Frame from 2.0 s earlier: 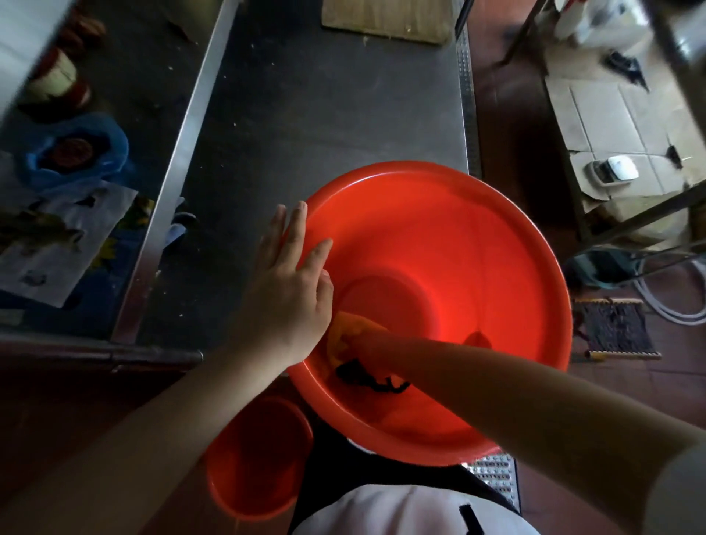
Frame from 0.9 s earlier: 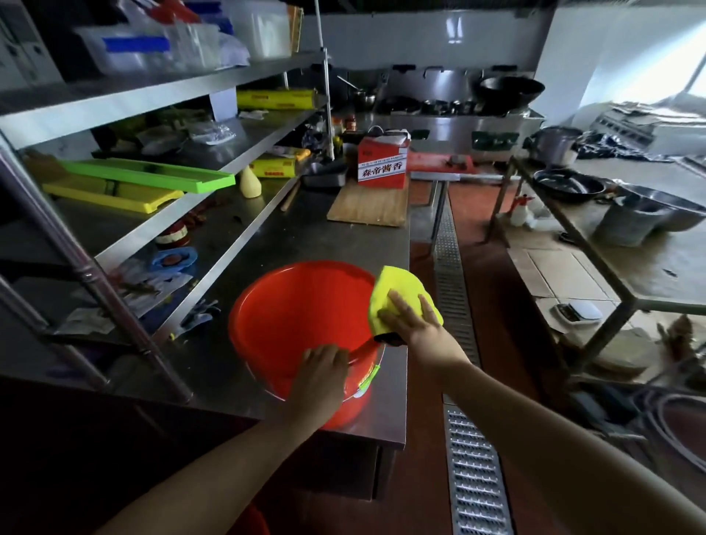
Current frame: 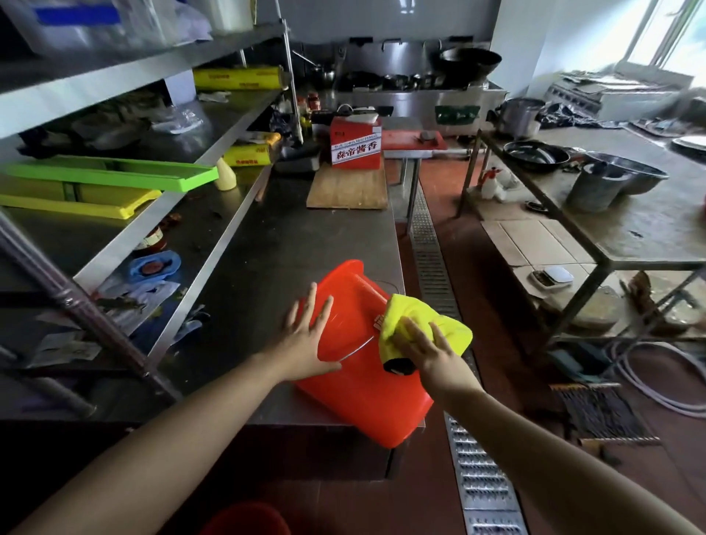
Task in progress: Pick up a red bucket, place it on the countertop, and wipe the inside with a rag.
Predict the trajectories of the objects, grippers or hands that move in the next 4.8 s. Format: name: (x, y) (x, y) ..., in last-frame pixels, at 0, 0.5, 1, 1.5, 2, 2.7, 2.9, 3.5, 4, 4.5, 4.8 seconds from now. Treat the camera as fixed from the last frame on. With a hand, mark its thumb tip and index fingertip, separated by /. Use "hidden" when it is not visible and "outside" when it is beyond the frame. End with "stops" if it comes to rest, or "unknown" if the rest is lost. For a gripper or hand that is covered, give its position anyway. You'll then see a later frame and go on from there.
red plastic bucket: (359, 355) (347, 354) (354, 349) (350, 349) (342, 348) (350, 348) (349, 347) (352, 346) (352, 346) (343, 346) (335, 349)
yellow rag with black edging: (420, 332) (411, 331) (366, 316) (338, 342) (345, 314) (340, 348) (348, 326) (349, 346) (350, 348) (346, 353) (352, 319)
left hand: (342, 369)/(329, 297) (299, 314)/(303, 289) (295, 307)/(301, 282) (282, 316)/(291, 295) (274, 331)/(280, 304) (275, 330)/(280, 306) (277, 327)/(281, 304) (277, 326)/(284, 300) (303, 286)/(314, 266) (294, 288)/(308, 271) (287, 295)/(301, 276)
right hand: (431, 361)/(392, 331) (410, 359)/(383, 334) (324, 333)/(332, 319) (300, 377)/(294, 344) (318, 329)/(315, 293) (307, 388)/(295, 352) (318, 355)/(306, 320) (313, 382)/(302, 346) (313, 385)/(305, 343) (310, 385)/(303, 347) (324, 331)/(324, 293)

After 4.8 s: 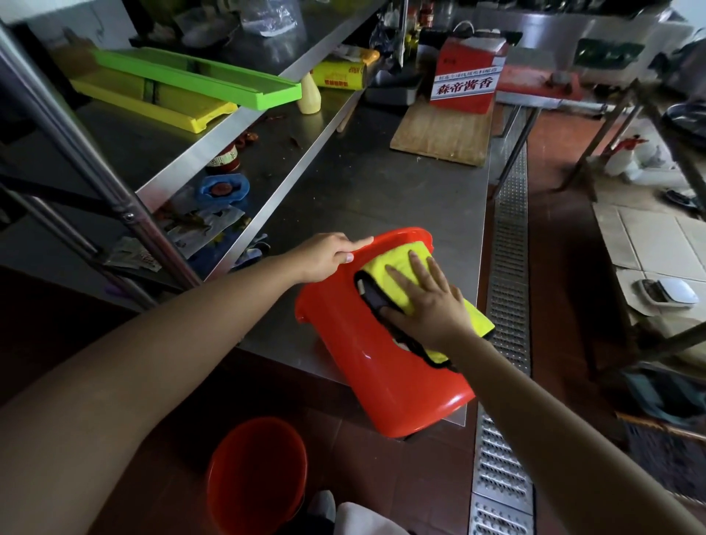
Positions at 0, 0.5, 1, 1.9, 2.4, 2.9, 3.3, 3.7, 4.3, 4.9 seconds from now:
yellow rag with black edging: (419, 302) (394, 324) (409, 348) (451, 351) (444, 357) (438, 378) (375, 312) (435, 376) (387, 304) (426, 350)
left hand: (351, 254)/(370, 236) (345, 256)/(364, 237) (346, 255)/(366, 236) (344, 255)/(362, 236) (343, 262)/(359, 242) (354, 261)/(367, 240) (349, 258)/(363, 240) (353, 261)/(367, 239) (343, 266)/(358, 246) (339, 274)/(353, 250)
right hand: (383, 308)/(393, 263) (352, 357)/(350, 313) (362, 380)/(361, 336) (424, 350)/(443, 315) (422, 387)/(421, 345) (420, 406)/(403, 370) (348, 328)/(337, 297) (417, 402)/(400, 365) (353, 318)/(351, 283) (397, 368)/(394, 334)

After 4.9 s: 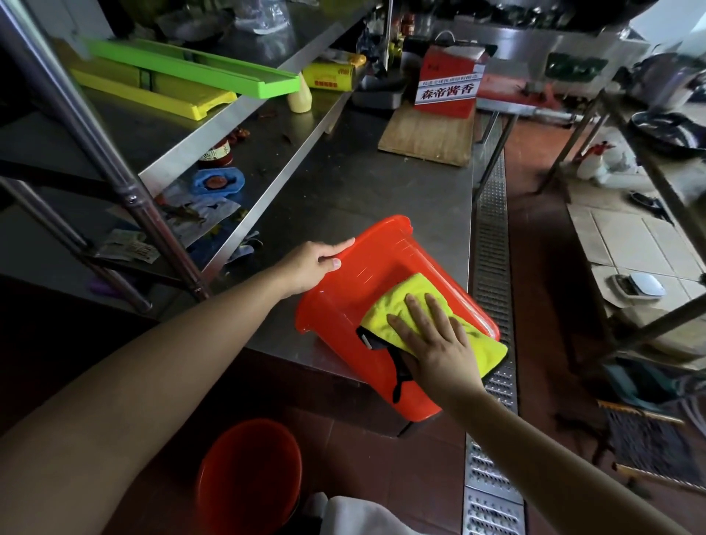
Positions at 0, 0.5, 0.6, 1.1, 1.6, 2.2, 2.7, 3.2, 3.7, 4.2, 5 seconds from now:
red plastic bucket: (394, 317) (389, 318) (388, 317) (392, 324) (387, 323) (387, 327) (375, 331) (379, 336) (370, 333) (365, 343) (399, 336)
yellow rag with black edging: (428, 331) (418, 313) (441, 335) (401, 300) (439, 336) (422, 314) (422, 321) (396, 300) (429, 338) (418, 367) (410, 304)
left hand: (340, 260)/(354, 236) (330, 265)/(345, 241) (330, 264)/(345, 240) (319, 278)/(335, 251) (318, 276)/(329, 253) (342, 252)/(342, 239) (323, 264)/(321, 249) (313, 278)/(313, 263) (309, 280)/(307, 266) (362, 239)/(349, 252) (382, 243)/(382, 236)
right hand: (400, 350)/(396, 317) (392, 337)/(389, 304) (417, 360)/(413, 325) (369, 316)/(368, 281) (412, 358)/(410, 322) (389, 330)/(388, 297) (395, 338)/(391, 307) (364, 302)/(363, 273) (407, 357)/(403, 324) (398, 394)/(386, 358) (367, 317)/(377, 277)

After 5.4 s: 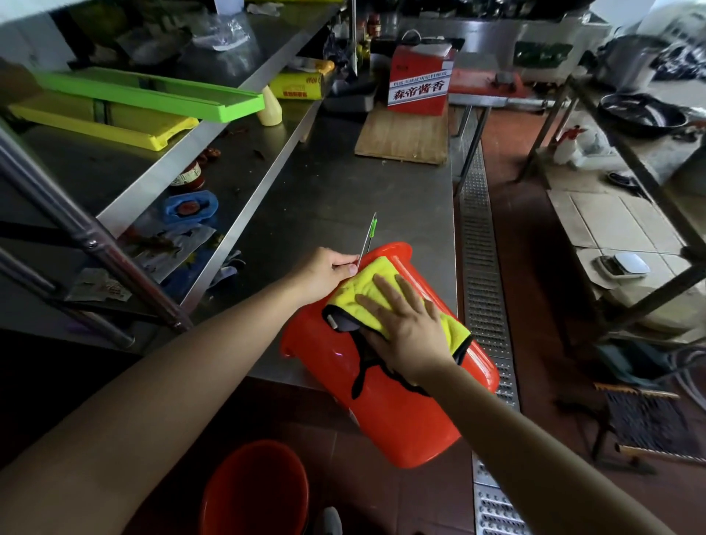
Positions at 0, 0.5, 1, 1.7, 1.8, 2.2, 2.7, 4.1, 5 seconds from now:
red plastic bucket: (388, 353) (387, 354) (384, 355) (374, 356) (373, 357) (370, 359) (376, 357) (375, 364) (365, 375)
yellow rag with black edging: (395, 317) (411, 310) (433, 313) (451, 338) (452, 352) (436, 376) (434, 423) (373, 328) (368, 334)
left hand: (354, 266)/(355, 255) (345, 272)/(347, 261) (341, 274)/(342, 264) (331, 281)/(332, 269) (330, 281)/(331, 269) (327, 285)/(328, 274) (332, 284)/(335, 274) (320, 291)/(321, 280) (289, 318)/(292, 304)
right hand: (364, 332)/(362, 295) (374, 321)/(378, 288) (421, 306)/(423, 284) (436, 333)/(441, 309) (425, 352)/(434, 319) (419, 392)/(418, 353) (417, 448)/(400, 413) (343, 340)/(336, 305) (341, 350)/(335, 316)

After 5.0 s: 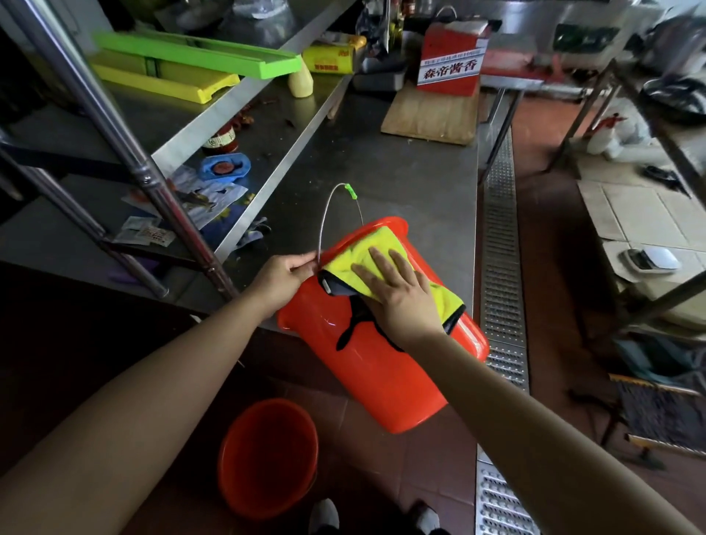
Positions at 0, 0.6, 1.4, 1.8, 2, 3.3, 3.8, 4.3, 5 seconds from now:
red plastic bucket: (383, 323) (388, 336) (373, 339) (385, 345) (390, 336) (404, 307) (415, 341) (415, 343) (406, 347)
yellow rag with black edging: (388, 283) (434, 362) (429, 355) (438, 373) (435, 345) (444, 260) (410, 322) (418, 342) (412, 383)
left hand: (316, 265)/(318, 254) (363, 244)/(359, 231) (346, 253)/(349, 243) (400, 240)/(392, 251) (394, 234)/(390, 238) (375, 231)/(379, 218) (394, 254)/(402, 245) (395, 257)/(402, 247) (387, 262)/(393, 250)
right hand: (362, 296)/(358, 265) (413, 394)/(406, 356) (405, 380)/(402, 342) (415, 395)/(410, 357) (410, 354)/(410, 318) (426, 242)/(430, 219) (378, 346)/(363, 311) (384, 365)/(372, 328) (382, 408)/(361, 377)

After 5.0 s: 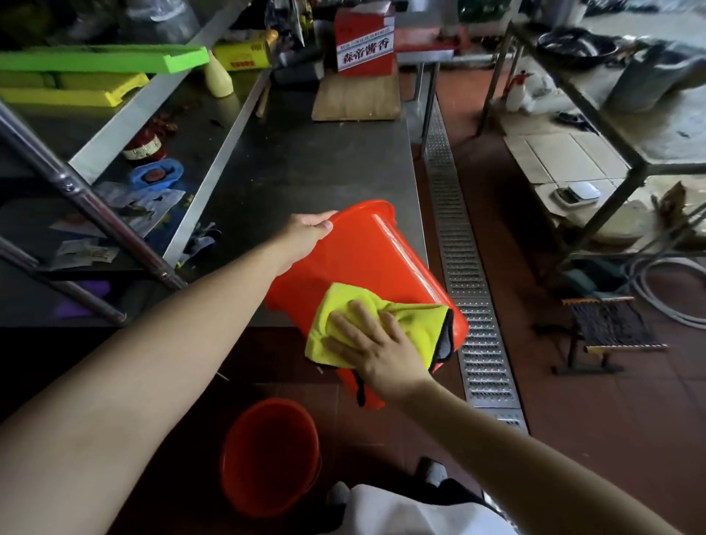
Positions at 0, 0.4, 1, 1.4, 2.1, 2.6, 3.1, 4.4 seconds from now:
red plastic bucket: (366, 300) (362, 300) (359, 298) (365, 299) (361, 299) (363, 306) (358, 307) (353, 315)
yellow rag with black edging: (377, 329) (422, 302) (440, 331) (400, 345) (406, 341) (357, 266) (412, 338) (392, 307)
left hand: (332, 225)/(336, 214) (335, 222)/(339, 212) (337, 219)/(339, 209) (342, 218)/(343, 211) (333, 224)/(337, 218) (325, 232)/(328, 223) (316, 243)/(322, 228) (333, 227)/(336, 218)
right hand: (356, 358)/(330, 334) (396, 308)/(401, 276) (416, 343)/(421, 309) (386, 363)/(361, 335) (391, 367)/(373, 333) (321, 278)/(319, 247) (389, 366)/(380, 328) (362, 317)/(362, 286)

